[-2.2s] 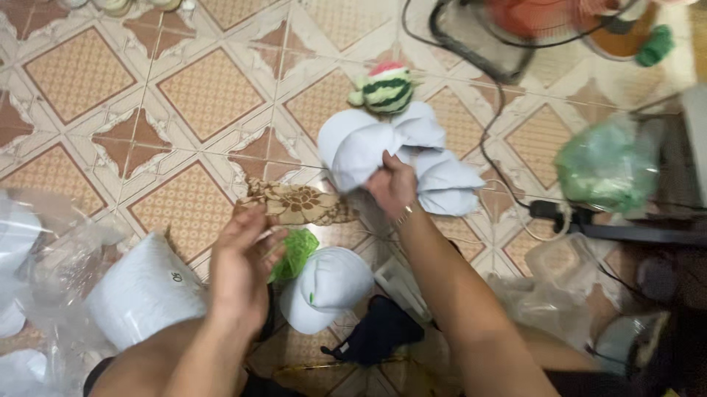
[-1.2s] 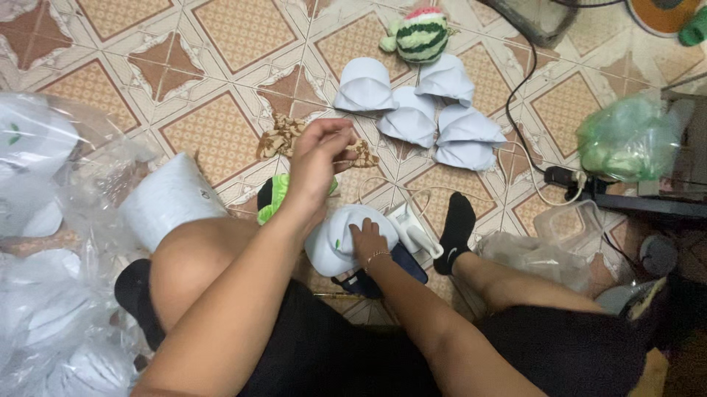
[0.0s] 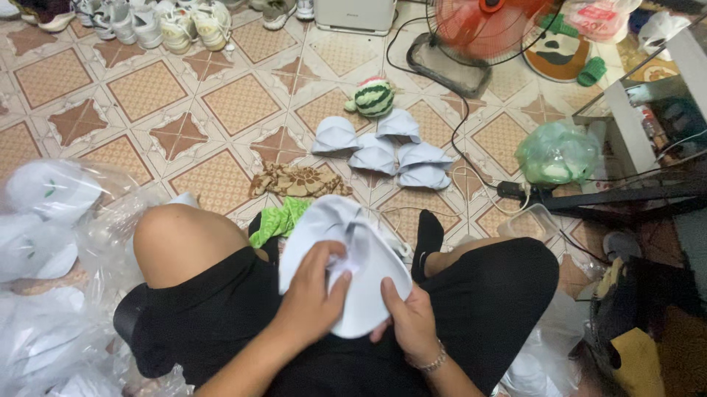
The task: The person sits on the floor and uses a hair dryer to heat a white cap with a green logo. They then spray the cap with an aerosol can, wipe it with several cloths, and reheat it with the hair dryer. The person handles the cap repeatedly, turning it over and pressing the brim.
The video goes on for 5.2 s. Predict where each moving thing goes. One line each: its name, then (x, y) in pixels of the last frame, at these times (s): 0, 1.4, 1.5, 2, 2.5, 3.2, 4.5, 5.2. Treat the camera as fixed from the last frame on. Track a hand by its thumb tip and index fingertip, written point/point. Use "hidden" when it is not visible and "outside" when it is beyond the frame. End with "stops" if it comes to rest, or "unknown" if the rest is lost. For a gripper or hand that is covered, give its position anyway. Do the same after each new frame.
white cap with green sprout logo: (345, 265) (297, 162) (294, 166) (313, 133) (351, 252) (344, 292) (215, 137) (188, 124)
watermelon plush toy: (372, 97) (372, 97) (369, 97) (378, 90) (405, 260) (384, 256) (245, 105) (189, 139)
left hand: (351, 282)/(347, 256) (312, 172)/(311, 178) (308, 177)/(307, 183) (323, 163)/(323, 170) (334, 297)/(343, 288) (314, 311)/(313, 299) (205, 173)/(195, 157) (192, 146)/(179, 146)
right hand: (386, 282)/(373, 289) (366, 104)/(362, 84) (369, 94)/(364, 75) (380, 95)/(377, 74) (443, 274)/(414, 236) (356, 305)/(351, 296) (375, 146)/(377, 144) (291, 201)/(295, 196)

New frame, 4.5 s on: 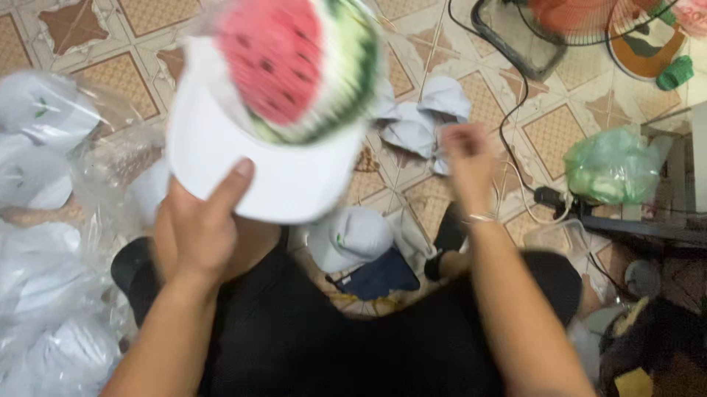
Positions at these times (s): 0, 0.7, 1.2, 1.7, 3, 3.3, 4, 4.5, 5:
white cap with green sprout logo: (265, 127) (224, 86) (319, 142) (350, 347) (359, 333) (359, 346) (367, 368) (369, 329) (372, 310)
watermelon plush toy: (296, 64) (221, 47) (340, 98) hidden (429, 298) (430, 299) (433, 303) (436, 306) (426, 322)
green cloth: hidden (294, 169) (460, 127) outside (438, 368) outside outside outside (401, 350)
brown patterned cloth: (367, 160) (324, 148) (490, 101) (411, 321) (396, 284) (397, 368) (384, 338) (399, 343) (422, 280)
left hand: (247, 169)/(235, 140) (226, 107)/(210, 100) (289, 148)/(288, 130) (332, 317)/(341, 304) (337, 349)/(340, 371) (332, 348)/(335, 294) (357, 318)/(346, 324) (364, 378)/(360, 381) (357, 383)/outside
right hand: (438, 144)/(440, 142) (316, 163)/(321, 158) (518, 136)/(487, 120) (347, 355)/(369, 329) (354, 333)/(351, 334) (396, 336)/(394, 303) (379, 279)/(380, 277) (405, 390)/(406, 366) (360, 337)/(357, 330)

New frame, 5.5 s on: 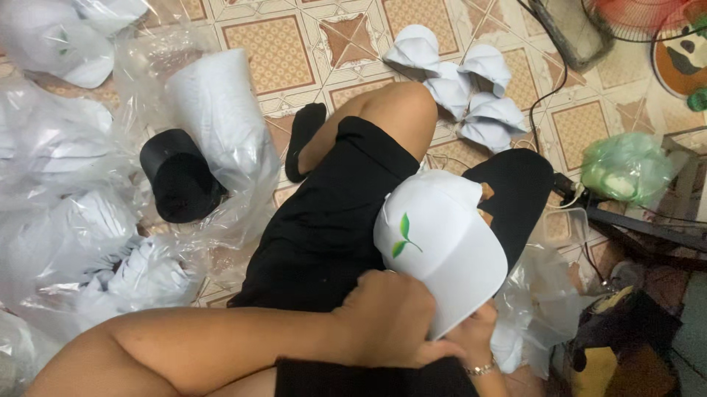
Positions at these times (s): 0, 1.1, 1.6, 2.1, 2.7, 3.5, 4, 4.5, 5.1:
white cap with green sprout logo: (440, 245) (406, 256) (436, 255) (410, 280) (430, 285) (477, 210) (468, 208) (440, 205) (433, 202)
watermelon plush toy: hidden (467, 256) hidden hidden hidden (429, 267) (431, 267) (397, 274) (389, 274)
green cloth: hidden (428, 258) hidden hidden hidden (461, 231) (451, 236) (387, 243) hidden
brown patterned cloth: (486, 204) (457, 223) hidden hidden hidden (485, 216) (476, 237) (446, 228) (437, 220)
left hand: (450, 357)/(395, 323) (387, 315)/(380, 327) (425, 338)/(407, 333) (349, 326)/(358, 315) (410, 270)/(414, 210) (432, 215)/(441, 179) (425, 208)/(431, 193) (404, 207)/(411, 186) (396, 186)/(407, 195)
right hand: (429, 316)/(442, 291) (407, 303)/(407, 302) (386, 279)/(386, 268) (415, 317)/(427, 289) (439, 281)/(484, 254) (439, 269)/(466, 255) (479, 266)/(492, 258) (419, 251)/(420, 228) (413, 262)/(400, 234)

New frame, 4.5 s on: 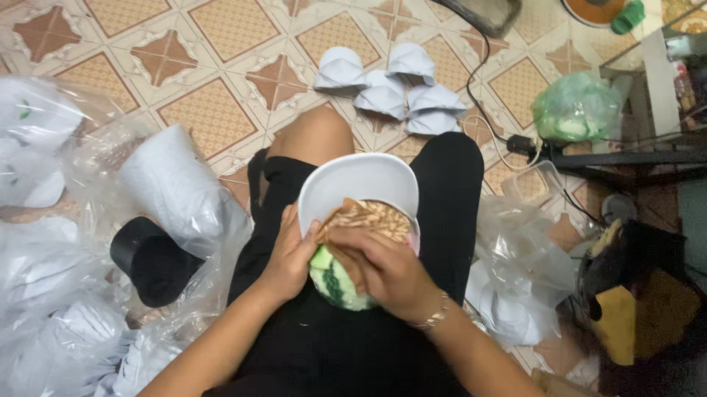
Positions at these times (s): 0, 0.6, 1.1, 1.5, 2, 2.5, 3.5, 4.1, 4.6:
white cap with green sprout logo: (359, 206) (362, 204) (373, 219) (370, 230) (375, 260) (369, 264) (455, 180) (459, 110) (300, 103)
watermelon plush toy: (340, 285) (343, 286) (353, 295) (363, 296) hidden hidden (472, 199) (467, 136) (316, 148)
green cloth: (321, 259) hidden hidden hidden hidden hidden hidden (474, 87) (282, 141)
brown patterned cloth: (367, 226) (358, 221) (375, 227) (366, 267) hidden hidden hidden (509, 96) (309, 117)
left hand: (322, 220)/(330, 198) (318, 202)/(340, 206) (343, 238)/(353, 205) (344, 251)/(361, 237) (353, 287)/(366, 266) (316, 248)/(302, 234) (228, 228)/(228, 220) (209, 162)/(179, 116) (266, 82)/(279, 91)
right hand: (351, 256)/(342, 234) (349, 268)/(328, 246) (350, 269)/(349, 257) (388, 259)/(404, 202) (388, 287)/(411, 199) (370, 296)/(456, 214) (418, 127)/(426, 94) (461, 131)/(460, 112) (346, 143)/(328, 160)

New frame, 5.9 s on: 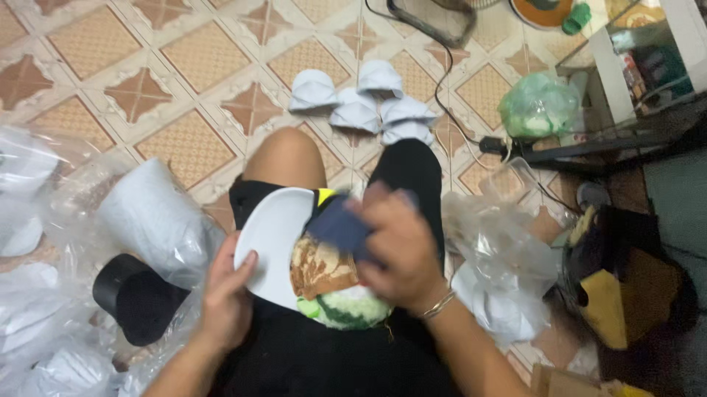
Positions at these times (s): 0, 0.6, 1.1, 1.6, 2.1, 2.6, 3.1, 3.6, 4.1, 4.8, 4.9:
white cap with green sprout logo: (298, 251) (292, 266) (293, 255) (306, 259) (322, 296) (342, 284) (342, 227) (328, 215) (338, 199) stops
watermelon plush toy: (351, 305) (337, 310) (333, 302) (332, 302) (328, 300) (324, 297) (320, 294) (321, 286) hidden hidden hidden
green cloth: (310, 308) (311, 298) (312, 287) (315, 279) (322, 276) (329, 273) (336, 270) (320, 256) hidden hidden hidden
brown patterned cloth: (323, 268) (293, 286) (287, 279) (297, 280) (309, 267) (322, 254) (334, 242) (329, 232) (324, 213) stops
navy and yellow cloth: (348, 224) (335, 240) (348, 237) (322, 237) (396, 304) (388, 271) (381, 243) (439, 253) (361, 269) (338, 258) (343, 249)
left hand: (252, 252)/(261, 236) (292, 219)/(284, 224) (300, 240)/(272, 225) (294, 244)/(283, 241) (330, 389)/(349, 340) (315, 283)/(281, 224) (309, 250)/(307, 209) (310, 254)/(283, 214) (298, 272)/(299, 242) (280, 254)/(293, 220) (287, 242)/(297, 220)
right hand: (367, 253)/(379, 244) (324, 266)/(322, 257) (342, 247)/(348, 219) (319, 244)/(319, 238) (352, 285)/(354, 229) (375, 282)/(376, 252) (378, 262)/(397, 252) (458, 248)/(461, 250) (449, 244)/(450, 235) (371, 254)/(374, 239) (388, 255)/(390, 249)

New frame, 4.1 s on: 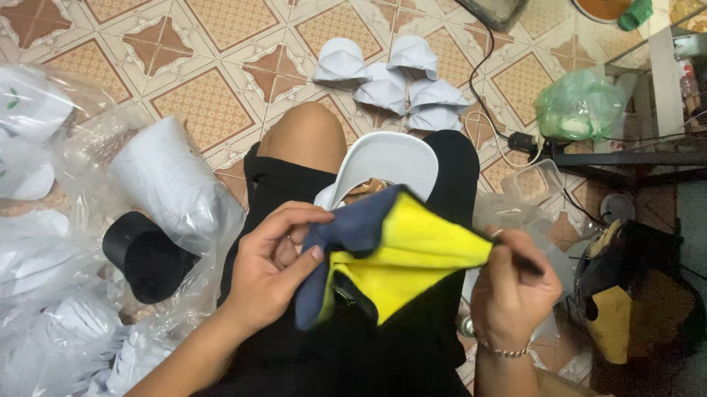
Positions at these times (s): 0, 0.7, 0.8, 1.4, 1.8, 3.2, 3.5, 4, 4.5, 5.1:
white cap with green sprout logo: (381, 176) (381, 176) (381, 176) (381, 176) (370, 191) (378, 203) (374, 204) (376, 210) (312, 243) (353, 218)
watermelon plush toy: hidden hidden hidden (362, 290) (340, 269) (327, 290) (328, 289) (337, 301) hidden hidden
brown patterned cloth: (368, 189) (368, 189) (368, 189) (368, 189) hidden (370, 205) hidden hidden hidden hidden
navy and yellow cloth: (387, 256) (366, 241) (372, 233) (436, 309) (382, 218) (407, 234) (406, 236) (397, 242) (367, 247) (365, 245)
left hand: (330, 248)/(334, 218) (312, 227)/(332, 194) (323, 216)/(338, 194) (402, 247)/(408, 222) (332, 198)/(344, 174) (344, 210)/(334, 217) (337, 214)/(330, 221) (334, 230)/(330, 237) (277, 269)/(276, 258) (345, 250)/(346, 241)
right hand: (487, 245)/(491, 236) (401, 242)/(407, 228) (418, 246)/(423, 240) (447, 319)/(487, 315) (364, 227)/(393, 195) (333, 267)/(336, 245) (326, 254)/(332, 237) (338, 277)/(340, 249) (348, 284)/(368, 223) (345, 273)/(357, 244)

